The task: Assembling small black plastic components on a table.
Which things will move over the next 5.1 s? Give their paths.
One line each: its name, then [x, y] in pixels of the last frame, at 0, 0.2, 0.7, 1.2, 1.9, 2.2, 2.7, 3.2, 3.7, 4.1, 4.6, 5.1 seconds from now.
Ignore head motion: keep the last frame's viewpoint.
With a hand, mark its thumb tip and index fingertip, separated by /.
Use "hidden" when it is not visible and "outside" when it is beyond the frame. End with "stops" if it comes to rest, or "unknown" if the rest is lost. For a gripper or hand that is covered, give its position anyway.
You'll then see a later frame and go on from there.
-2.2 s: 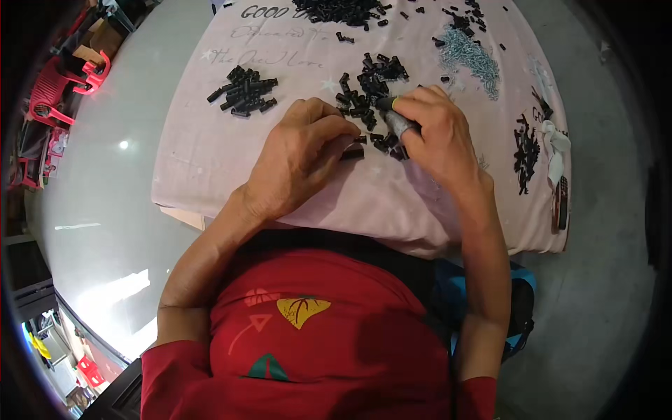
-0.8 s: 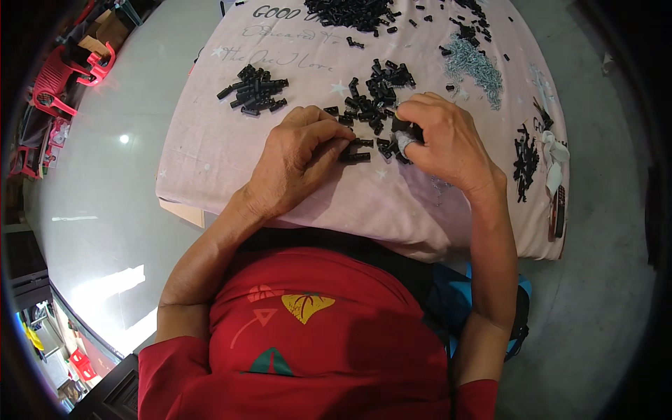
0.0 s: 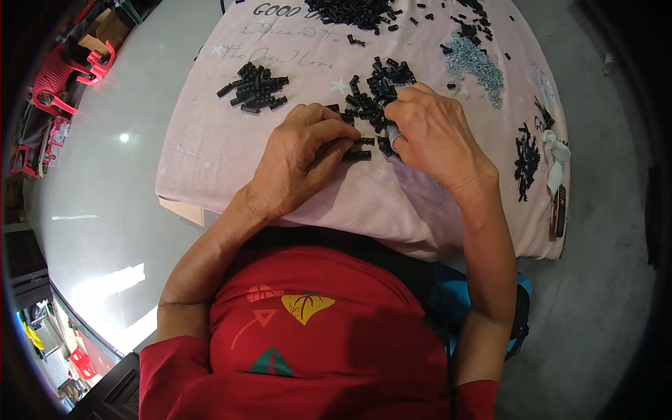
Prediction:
black plastic cylindrical housing: hidden hidden hidden [386, 153] [391, 153] [397, 172] [401, 183] [389, 182] [340, 155] [338, 153] [349, 160] [369, 181]
left hand: [344, 146]/[352, 136] [361, 155]/[366, 142] [372, 162]/[379, 152] [376, 160]/[385, 146] [384, 160]/[389, 151] [385, 179]/[398, 167] [389, 191]/[400, 178] [379, 184]/[391, 178] [333, 159]/[340, 156] [327, 156]/[341, 156] [341, 164]/[351, 161] [361, 184]/[371, 180]
right hand: [406, 127]/[402, 125] [405, 129]/[401, 129] [397, 132]/[395, 132] [413, 138]/[402, 118] [417, 172]/[414, 157] [421, 181]/[422, 163] [416, 191]/[414, 170] [416, 192]/[412, 166] [405, 162]/[395, 141] [401, 159]/[390, 144] [398, 164]/[385, 143] [392, 191]/[387, 171]

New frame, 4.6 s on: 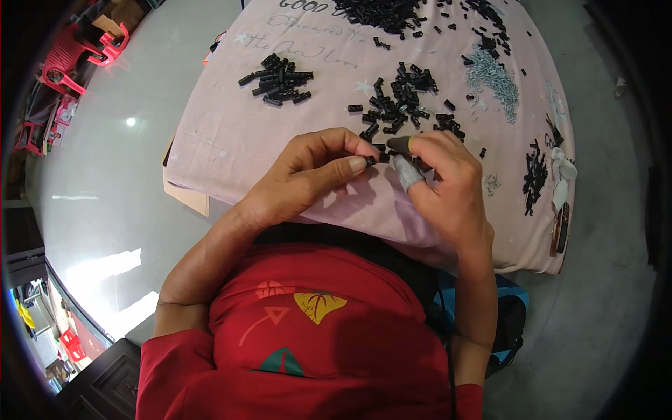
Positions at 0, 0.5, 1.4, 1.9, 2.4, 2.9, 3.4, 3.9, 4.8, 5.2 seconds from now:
black plastic cylindrical housing: [370, 161] [388, 184] [395, 189] [397, 193] [392, 192] [396, 188] [401, 186] [406, 184] [406, 194] [403, 196]
left hand: [362, 164]/[371, 162] [380, 186]/[390, 183] [386, 188]/[396, 186] [387, 192]/[394, 192] [385, 190]/[391, 194] [387, 187]/[390, 188] [388, 188]/[393, 192] [395, 181]/[401, 186] [395, 195]/[404, 194] [392, 193]/[402, 195]
right hand: [416, 170]/[406, 147] [408, 195]/[406, 175] [416, 199]/[408, 177] [417, 202]/[411, 180] [419, 200]/[405, 179] [415, 194]/[412, 179] [410, 201]/[405, 173] [403, 197]/[410, 172] [403, 198]/[412, 163] [402, 198]/[410, 165]

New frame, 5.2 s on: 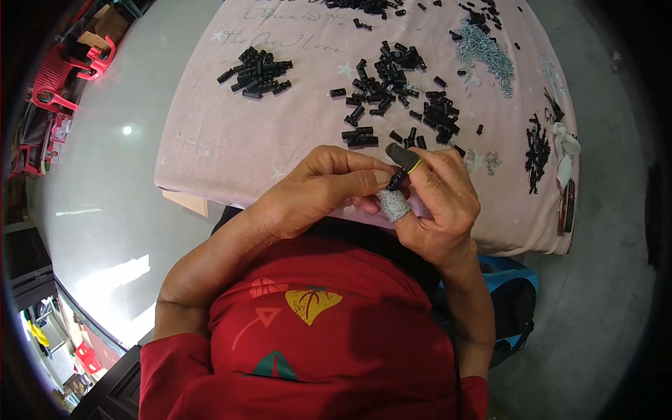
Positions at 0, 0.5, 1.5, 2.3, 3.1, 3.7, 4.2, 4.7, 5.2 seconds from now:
left hand: [384, 179]/[396, 180] [389, 181]/[399, 184] [379, 175]/[395, 185] [267, 91]/[265, 77] [349, 127]/[349, 116] [389, 166]/[385, 159] [386, 186]/[378, 186] [364, 156]/[367, 139] [371, 154]/[372, 143]
right hand: [395, 183]/[399, 148] [393, 185]/[395, 156] [398, 190]/[399, 163] [396, 158]/[384, 142] [440, 176]/[435, 157] [412, 186]/[413, 164] [419, 196]/[417, 182] [413, 202]/[404, 190] [424, 184]/[422, 167]

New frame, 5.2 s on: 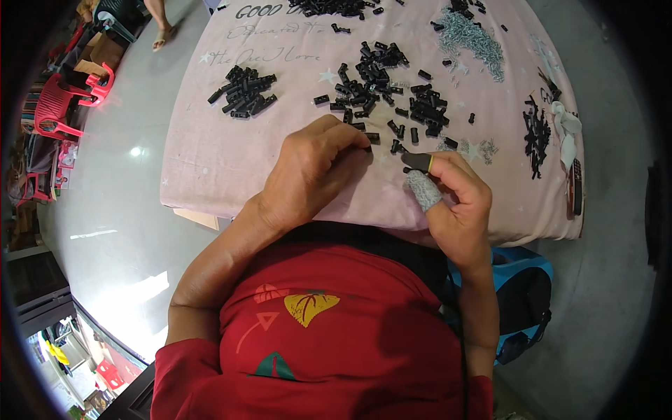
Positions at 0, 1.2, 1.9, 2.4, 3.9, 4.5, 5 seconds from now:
black plastic cylindrical housing: [366, 149] [357, 161] [392, 181] [377, 162] [386, 171] [378, 170] [385, 181]
left hand: [361, 157]/[361, 147] [353, 161]/[369, 158] [380, 181]/[389, 180] [368, 161]/[380, 160] [385, 163]/[394, 175] [369, 167]/[392, 162] [377, 178]/[390, 168]
right hand: [418, 182]/[413, 165] [430, 194]/[421, 173] [460, 190]/[455, 170] [443, 175]/[438, 158] [415, 189]/[411, 171] [420, 185]/[412, 162] [418, 192]/[408, 170]

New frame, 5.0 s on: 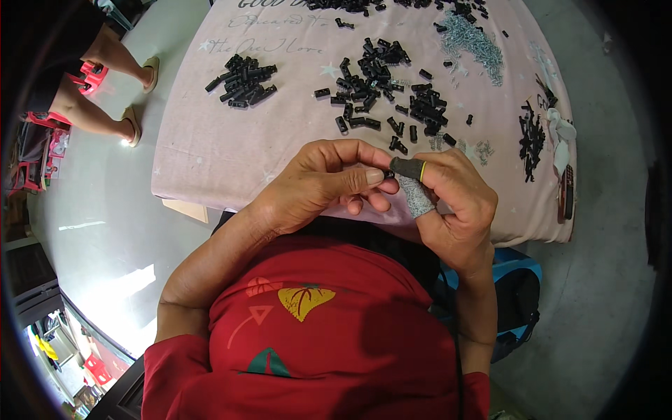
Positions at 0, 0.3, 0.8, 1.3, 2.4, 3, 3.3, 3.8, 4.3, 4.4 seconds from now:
black plastic cylindrical housing: [387, 174] [388, 174] [391, 178] [390, 176] [343, 151] [374, 179] [375, 176] [379, 178] stops
left hand: [375, 172]/[387, 163] [376, 171]/[389, 164] [377, 174]/[388, 171] [374, 172]/[388, 170] [332, 159]/[341, 149] [367, 184]/[377, 172] [367, 184]/[376, 171] [372, 185]/[379, 172] stops
right hand: [415, 188]/[407, 165] [415, 190]/[408, 169] [418, 191]/[400, 166] [413, 189]/[398, 161] [406, 175]/[393, 159] [398, 186]/[396, 167] [408, 189]/[404, 169] [406, 186]/[400, 166] [404, 192]/[396, 168] [405, 192]/[397, 168]

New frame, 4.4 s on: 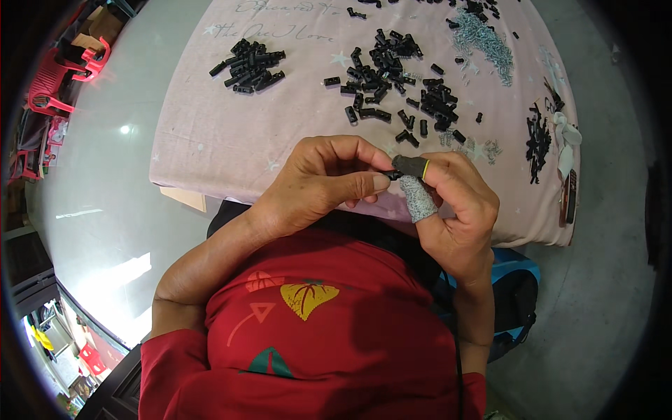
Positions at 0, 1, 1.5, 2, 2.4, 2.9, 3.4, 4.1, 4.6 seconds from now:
left hand: [382, 183]/[389, 170] [381, 173]/[387, 162] [381, 170]/[389, 162] [382, 169]/[393, 163] [384, 163]/[396, 170] [383, 166]/[396, 175] [376, 159]/[396, 169] stops
right hand: [414, 187]/[409, 162] [411, 170]/[409, 152] [408, 172]/[403, 149] [389, 178]/[401, 144] [385, 180]/[399, 148] [386, 185]/[395, 146] [386, 174]/[396, 144] [383, 179]/[399, 140] [395, 177]/[405, 143]

